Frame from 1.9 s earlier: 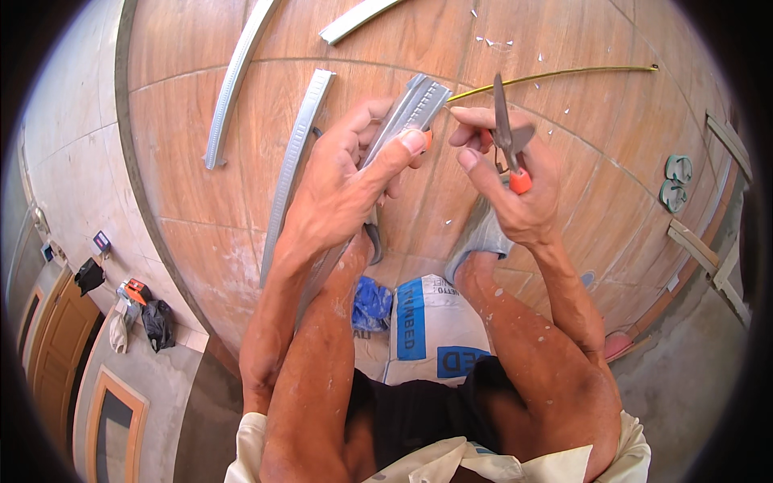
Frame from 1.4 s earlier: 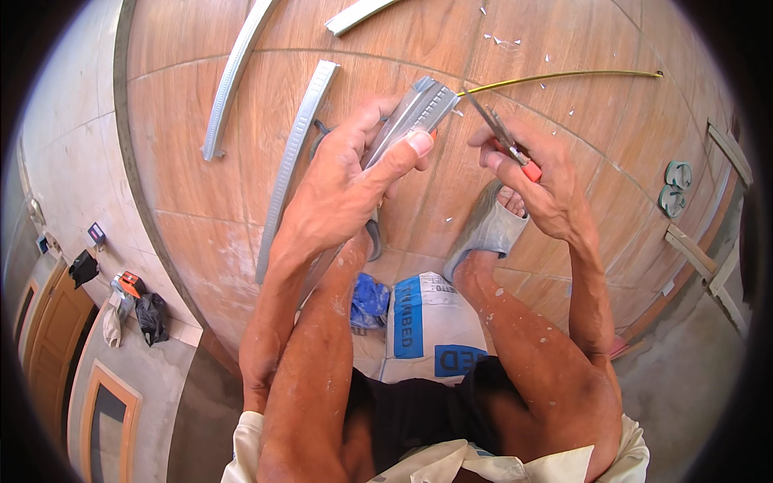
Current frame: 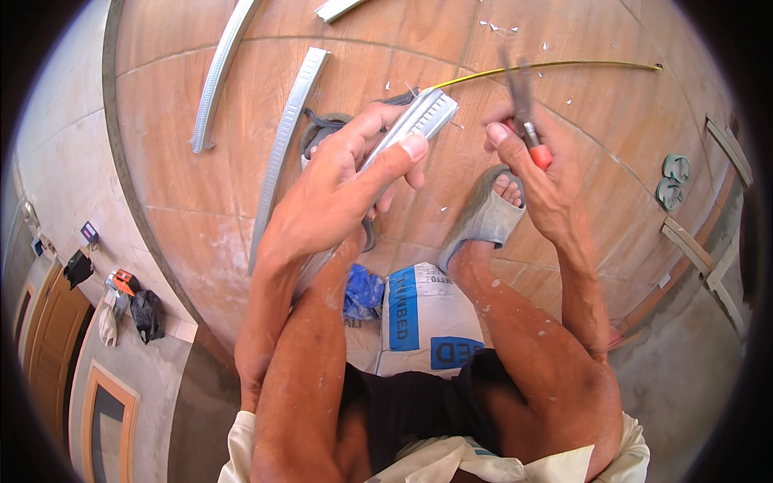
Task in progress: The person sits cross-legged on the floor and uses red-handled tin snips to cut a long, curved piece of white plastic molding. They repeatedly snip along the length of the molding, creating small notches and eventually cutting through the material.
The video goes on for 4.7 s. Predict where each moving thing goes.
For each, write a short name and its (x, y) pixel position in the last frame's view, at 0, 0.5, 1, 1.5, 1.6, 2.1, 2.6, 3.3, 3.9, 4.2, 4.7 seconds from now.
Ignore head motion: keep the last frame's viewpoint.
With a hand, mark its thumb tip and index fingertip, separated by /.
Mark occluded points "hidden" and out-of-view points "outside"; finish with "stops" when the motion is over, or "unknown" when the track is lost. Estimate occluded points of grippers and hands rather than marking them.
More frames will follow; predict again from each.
long silver ribbed metal channel: (405, 130) (400, 127) (369, 102) (370, 104) (368, 103) (368, 103) (369, 101) (384, 127) (381, 137) (380, 139) (381, 144)
red-handled tin snips: (525, 121) (535, 99) (482, 143) (471, 130) (467, 129) (466, 130) (466, 136) (475, 140) (467, 141) (465, 143) (462, 148)
left hand: (421, 140)/(422, 125) (425, 138)/(410, 115) (397, 114)/(380, 94) (398, 114)/(382, 102) (398, 113)/(382, 100) (399, 111)/(381, 92) (394, 110)/(386, 99) (410, 135)/(404, 105) (413, 145)/(404, 116) (414, 147)/(404, 115) (409, 154)/(407, 125)
right hand: (485, 139)/(486, 136) (470, 117)/(480, 94) (467, 151)/(476, 132) (464, 139)/(474, 122) (463, 140)/(473, 123) (461, 146)/(473, 125) (448, 146)/(461, 145) (458, 155)/(456, 146) (454, 159)/(470, 165) (454, 161)/(472, 168) (453, 160)/(474, 173)

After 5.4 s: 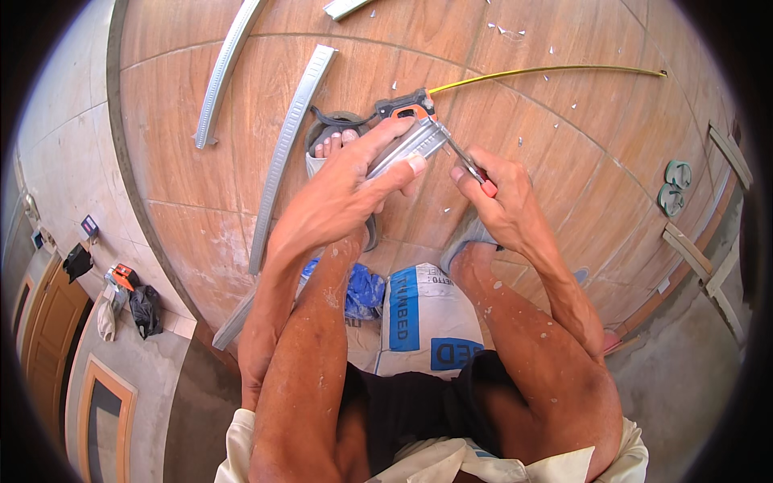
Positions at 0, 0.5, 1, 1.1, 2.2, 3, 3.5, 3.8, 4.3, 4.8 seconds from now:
long silver ribbed metal channel: (394, 153) (399, 158) (400, 161) (403, 162) (396, 179) (402, 171) stops
red-handled tin snips: (466, 159) (471, 159) (475, 164) (475, 169) (479, 178) (482, 163) (482, 180) stops
left hand: (420, 161)/(414, 130) (426, 170)/(420, 139) (427, 180)/(421, 138) (428, 179)/(423, 137) (433, 195)/(423, 148) (424, 182)/(428, 152) (429, 178)/(431, 140) (426, 178)/(429, 139) (426, 180)/(436, 135) (427, 182)/(438, 132)
right hand: (458, 174)/(473, 182) (459, 173)/(467, 180) (468, 182)/(471, 180) (464, 183)/(468, 183) (468, 189)/(475, 190) (471, 178)/(473, 181) (473, 199)/(475, 201) (469, 199)/(473, 205) (468, 197)/(471, 199) (468, 197)/(477, 202)

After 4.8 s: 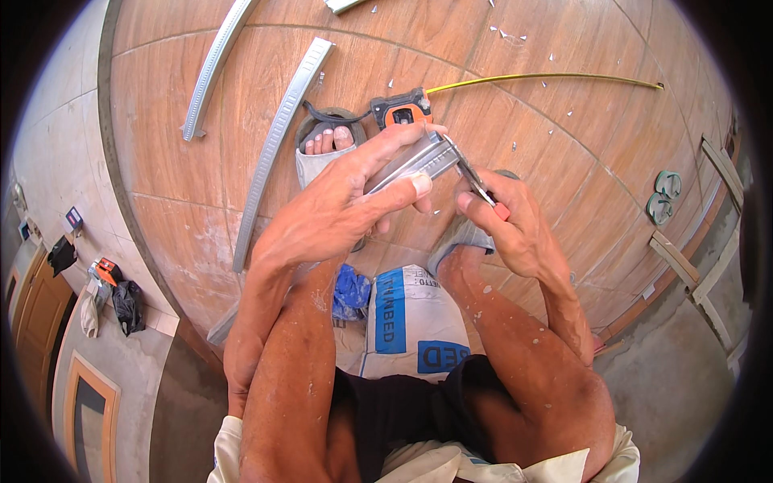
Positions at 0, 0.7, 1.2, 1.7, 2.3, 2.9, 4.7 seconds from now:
long silver ribbed metal channel: (396, 170) (395, 172) (398, 174) (396, 176) (396, 143) (397, 140) (348, 161)
red-handled tin snips: (475, 181) (472, 183) (474, 184) (473, 176) (501, 163) (472, 175) (533, 112)
left hand: (426, 184)/(437, 133) (424, 186)/(432, 137) (426, 187)/(428, 143) (425, 188)/(432, 144) (415, 160)/(417, 128) (409, 153)/(408, 126) (423, 184)/(402, 134)
right hand: (465, 201)/(472, 206) (462, 199)/(475, 208) (460, 203)/(466, 205) (461, 197)/(468, 208) (482, 174)/(488, 178) (466, 179)/(472, 177) (511, 129)/(490, 119)

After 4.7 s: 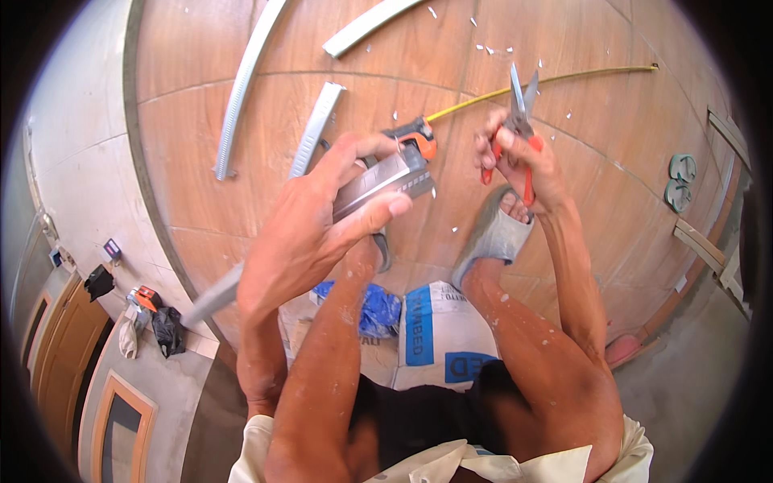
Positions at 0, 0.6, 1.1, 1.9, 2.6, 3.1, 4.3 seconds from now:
long silver ribbed metal channel: (350, 196) (273, 142) (115, 154) (257, 99) (274, 109) (276, 117) (278, 117)
red-handled tin snips: (517, 123) (446, 99) (405, 172) (445, 197) (422, 229) stops
left hand: (411, 208)/(394, 167) (286, 14)/outside unknown
right hand: (497, 144)/(480, 137) (380, 144)/(396, 102) (379, 224)/(384, 171) (432, 204)/(426, 204) (413, 249)/(425, 244) (411, 253)/(431, 261) (413, 246)/(438, 259)

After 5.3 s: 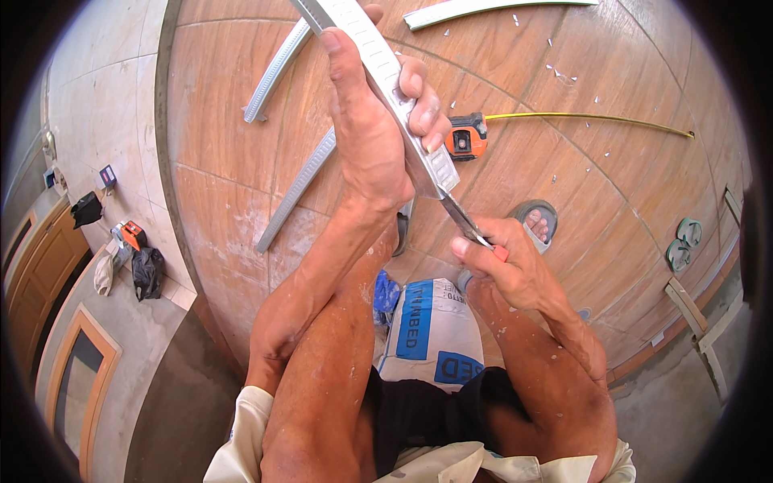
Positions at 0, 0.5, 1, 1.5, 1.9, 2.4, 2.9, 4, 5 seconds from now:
long silver ribbed metal channel: (370, 56) (375, 55) (369, 52) (282, 38) (275, 50) (275, 52) (275, 54) (295, 52) (362, 64)
red-handled tin snips: (464, 221) (464, 222) (463, 220) (473, 218) (473, 211) (474, 209) (473, 208) (478, 210) (460, 229)
left hand: (312, 31)/(374, 18) (313, 28)/(379, 15) (310, 31)/(375, 16) (294, 46)/(330, 30) (315, 43)/(319, 41) unknown
right hand: (457, 243)/(471, 259) (456, 246)/(465, 261) (455, 246)/(462, 265) (460, 233)/(470, 239) (462, 226)/(474, 235) (462, 221)/(480, 238) (464, 221)/(476, 234) (466, 219)/(482, 238) (452, 247)/(458, 250)

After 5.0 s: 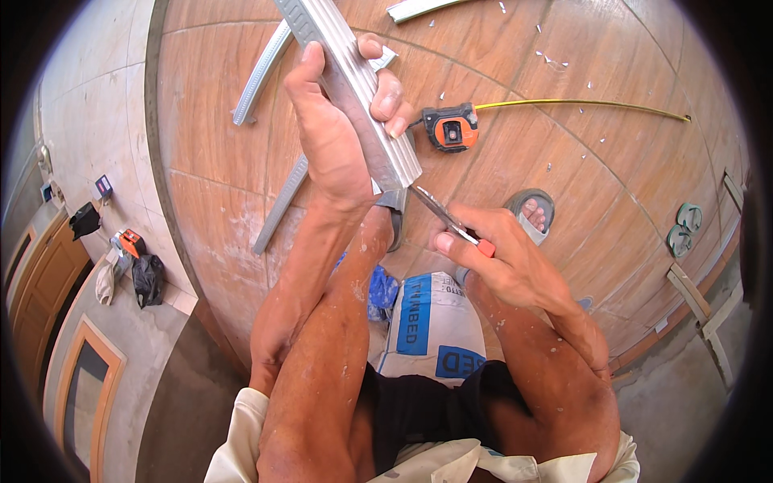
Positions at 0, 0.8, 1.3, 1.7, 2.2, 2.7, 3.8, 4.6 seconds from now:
long silver ribbed metal channel: (341, 60) (326, 55) (320, 53) (319, 53) (319, 52) (323, 49) (329, 52) (335, 51)
left hand: (305, 50)/(359, 52) (279, 64)/(367, 71) (277, 63)/(364, 53) (283, 62)/(336, 13) (284, 62)/(339, 13) (284, 58)/(336, 9) (291, 53)/(344, 11) (293, 57)/(357, 19)
right hand: (443, 241)/(450, 244) (441, 239)/(456, 252) (439, 239)/(454, 256) (440, 239)/(450, 257) (442, 240)/(451, 263) (439, 242)/(440, 260) (439, 247)/(442, 262) (443, 247)/(458, 270)

